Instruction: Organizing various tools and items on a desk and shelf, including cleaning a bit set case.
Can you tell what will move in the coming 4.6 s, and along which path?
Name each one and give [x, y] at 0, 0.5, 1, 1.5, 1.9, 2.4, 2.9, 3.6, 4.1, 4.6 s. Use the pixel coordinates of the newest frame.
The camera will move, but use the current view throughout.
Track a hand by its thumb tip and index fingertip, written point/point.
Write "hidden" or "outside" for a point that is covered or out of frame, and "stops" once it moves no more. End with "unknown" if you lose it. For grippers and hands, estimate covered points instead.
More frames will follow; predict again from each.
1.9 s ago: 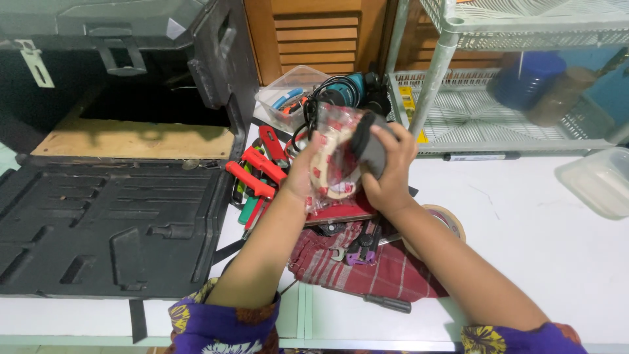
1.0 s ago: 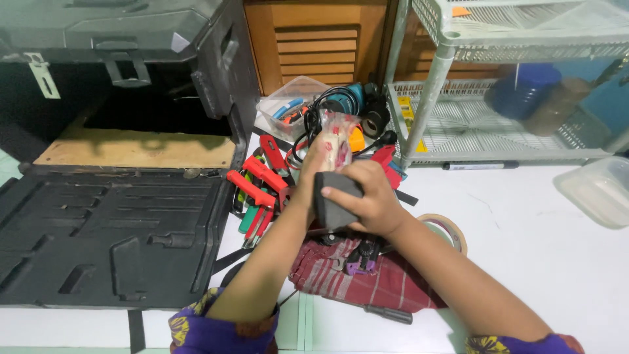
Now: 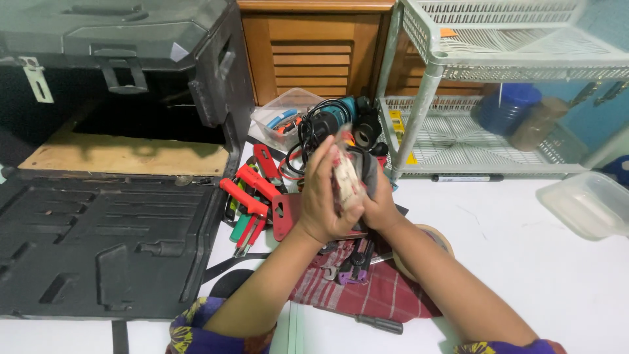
masking tape roll in printed plastic wrap: [346, 177] [357, 182] [335, 157] [315, 153] [338, 171] [325, 160] [318, 155] [313, 154] [316, 156] [340, 156]
rolled dark gray cloth: [367, 169] [379, 166] [364, 172] [366, 170] [388, 159] [373, 163] [366, 168] [365, 169] [363, 166] [385, 154]
left hand: [362, 205]/[330, 147] [380, 216]/[341, 152] [339, 173]/[330, 149] [287, 144]/[308, 140] [315, 150]/[329, 152] [300, 145]/[321, 144] [291, 146]/[310, 144] [283, 146]/[296, 141] [292, 144]/[301, 138] [337, 167]/[332, 147]
right hand: [348, 197]/[352, 157] [353, 183]/[357, 155] [364, 172]/[368, 147] [360, 173]/[366, 151] [377, 164]/[380, 142] [371, 166]/[378, 143] [362, 170]/[367, 148] [363, 175]/[371, 148] [359, 174]/[368, 149] [377, 164]/[400, 141]

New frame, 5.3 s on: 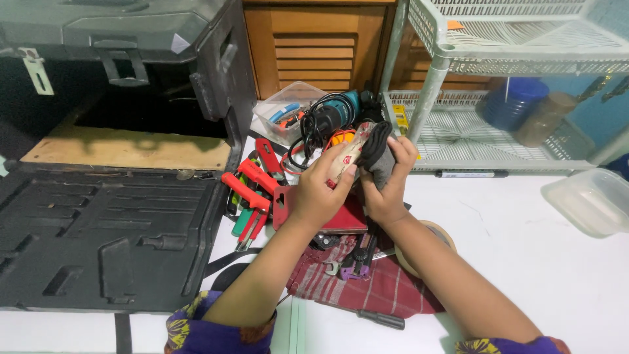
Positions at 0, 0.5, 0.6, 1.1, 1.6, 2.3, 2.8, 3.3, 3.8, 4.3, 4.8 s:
masking tape roll in printed plastic wrap: [347, 157] [348, 157] [347, 156] [346, 144] [344, 142] [340, 151] [341, 154] [336, 159] [338, 158] [341, 165] [347, 170]
rolled dark gray cloth: [377, 154] [375, 155] [372, 156] [356, 170] [349, 173] [372, 154] [378, 149] [385, 152] [388, 151] [383, 163] [382, 198]
left hand: [352, 168]/[342, 144] [351, 168]/[342, 144] [349, 168]/[341, 144] [340, 161]/[333, 141] [333, 157]/[331, 139] [329, 154]/[327, 139] [327, 154]/[324, 139] [309, 149]/[318, 143] [309, 147]/[320, 139] [308, 148]/[321, 142] [316, 150]/[324, 144]
right hand: [366, 170]/[391, 140] [364, 172]/[388, 140] [364, 174]/[387, 142] [351, 186]/[370, 154] [344, 192]/[356, 159] [364, 173]/[381, 140] [369, 165]/[390, 135] [376, 158]/[394, 133] [385, 153]/[397, 131] [377, 161]/[359, 149] [395, 146]/[346, 148]

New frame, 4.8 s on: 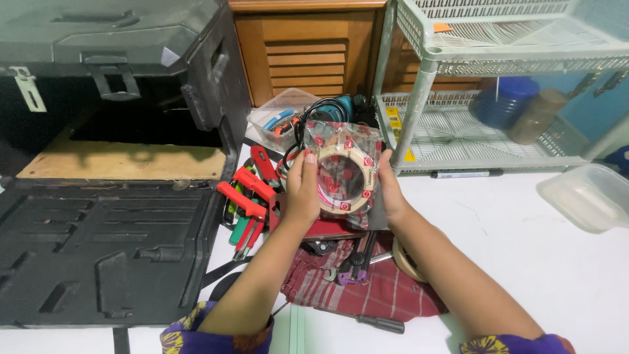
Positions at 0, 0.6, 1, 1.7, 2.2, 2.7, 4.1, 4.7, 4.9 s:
masking tape roll in printed plastic wrap: [342, 175] [340, 173] [350, 182] [349, 183] [347, 177] [339, 172] [330, 165] [325, 164] [312, 158]
rolled dark gray cloth: [377, 202] [375, 203] [387, 175] [380, 196] [378, 198] [376, 189] [370, 199] [365, 199] [363, 191]
left hand: [310, 157]/[319, 150] [309, 154]/[323, 153] [324, 160]/[334, 159] [320, 158]/[333, 158] [315, 157]/[327, 158] [307, 155]/[320, 156] [294, 153]/[309, 154] [287, 152]/[303, 155] [278, 153]/[289, 153]
right hand: [388, 150]/[340, 153] [379, 148]/[345, 148] [400, 140]/[358, 144] [387, 145]/[350, 147] [380, 151]/[350, 152] [382, 149]/[348, 156] [375, 158]/[345, 161] [370, 158]/[345, 161] [368, 157]/[345, 167]

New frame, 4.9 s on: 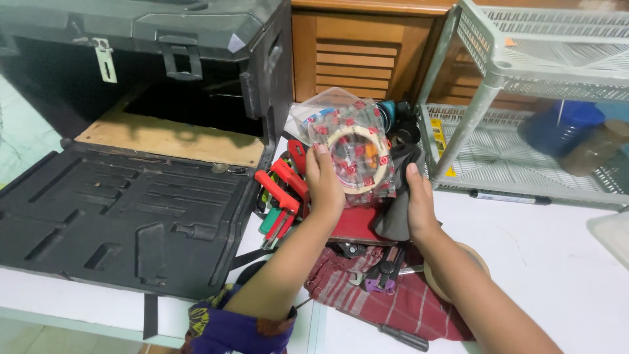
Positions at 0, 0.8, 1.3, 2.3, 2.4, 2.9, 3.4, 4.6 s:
masking tape roll in printed plastic wrap: [354, 156] [386, 177] [381, 190] stops
rolled dark gray cloth: [399, 197] [474, 196] [438, 250] stops
left hand: [322, 147]/[331, 149] [399, 160]/[382, 149] [388, 182]/[375, 160] [392, 180]/[378, 162] [393, 181]/[379, 164] [392, 182]/[377, 161] [392, 182]/[381, 162] [395, 188]/[378, 169]
right hand: [412, 163]/[385, 170] [441, 187]/[444, 164] [437, 189]/[425, 176] [422, 200]/[426, 205] [421, 201]/[426, 208] [415, 204]/[426, 212] [423, 172]/[434, 175] [417, 199]/[425, 196]

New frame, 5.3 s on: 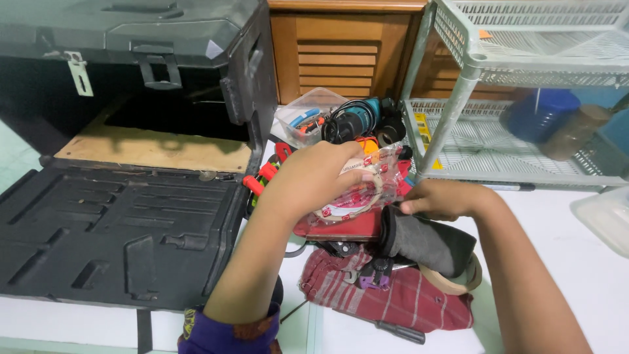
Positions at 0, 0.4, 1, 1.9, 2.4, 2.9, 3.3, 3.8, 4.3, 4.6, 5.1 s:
masking tape roll in printed plastic wrap: [364, 184] [362, 184] [356, 180] [358, 172] [375, 126] [366, 130] [376, 126] [381, 128] [361, 137] [367, 146] [372, 158]
rolled dark gray cloth: [428, 242] [425, 242] [405, 180] [405, 162] [373, 185] [405, 154] [390, 175] [394, 179] [411, 195] [407, 236] [407, 236]
left hand: [371, 177]/[357, 158] [371, 178]/[355, 158] [371, 173]/[351, 155] [370, 155]/[349, 148] [363, 122]/[354, 117] [366, 128]/[358, 119] [363, 128]/[356, 117] [370, 137]/[363, 129] [349, 117]/[345, 113] [355, 124]/[350, 120] [366, 135]/[360, 131]
right hand: [402, 207]/[409, 208] [418, 252]/[419, 231] [413, 193]/[406, 171] [412, 171]/[410, 153] [378, 189]/[376, 179] [416, 152]/[418, 150] [393, 177]/[387, 165] [399, 177]/[395, 164] [411, 195]/[413, 185] [399, 194]/[413, 194] [406, 160]/[425, 186]

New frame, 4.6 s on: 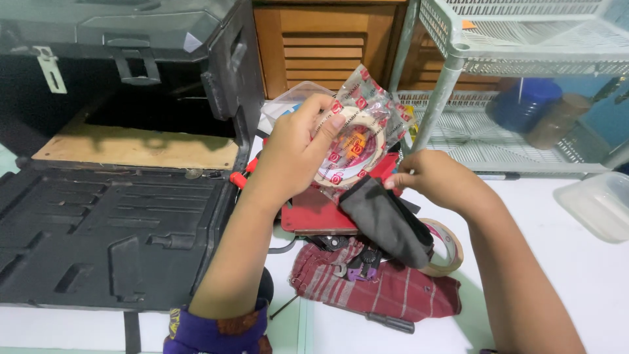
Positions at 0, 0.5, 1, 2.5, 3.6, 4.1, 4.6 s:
masking tape roll in printed plastic wrap: [354, 138] [360, 150] [363, 163] [385, 153] [408, 142] [380, 137] [379, 149]
left hand: [341, 116]/[336, 112] [352, 127]/[347, 124] [364, 137]/[355, 139] [372, 129]/[371, 129] [381, 167]/[370, 138] [366, 143]/[348, 128] [365, 153]/[360, 151]
right hand: [388, 186]/[401, 187] [394, 152]/[413, 178] [406, 147]/[417, 164] [412, 149]/[399, 142] [430, 155]/[418, 132] [393, 137]/[401, 116] [405, 136]/[406, 126]

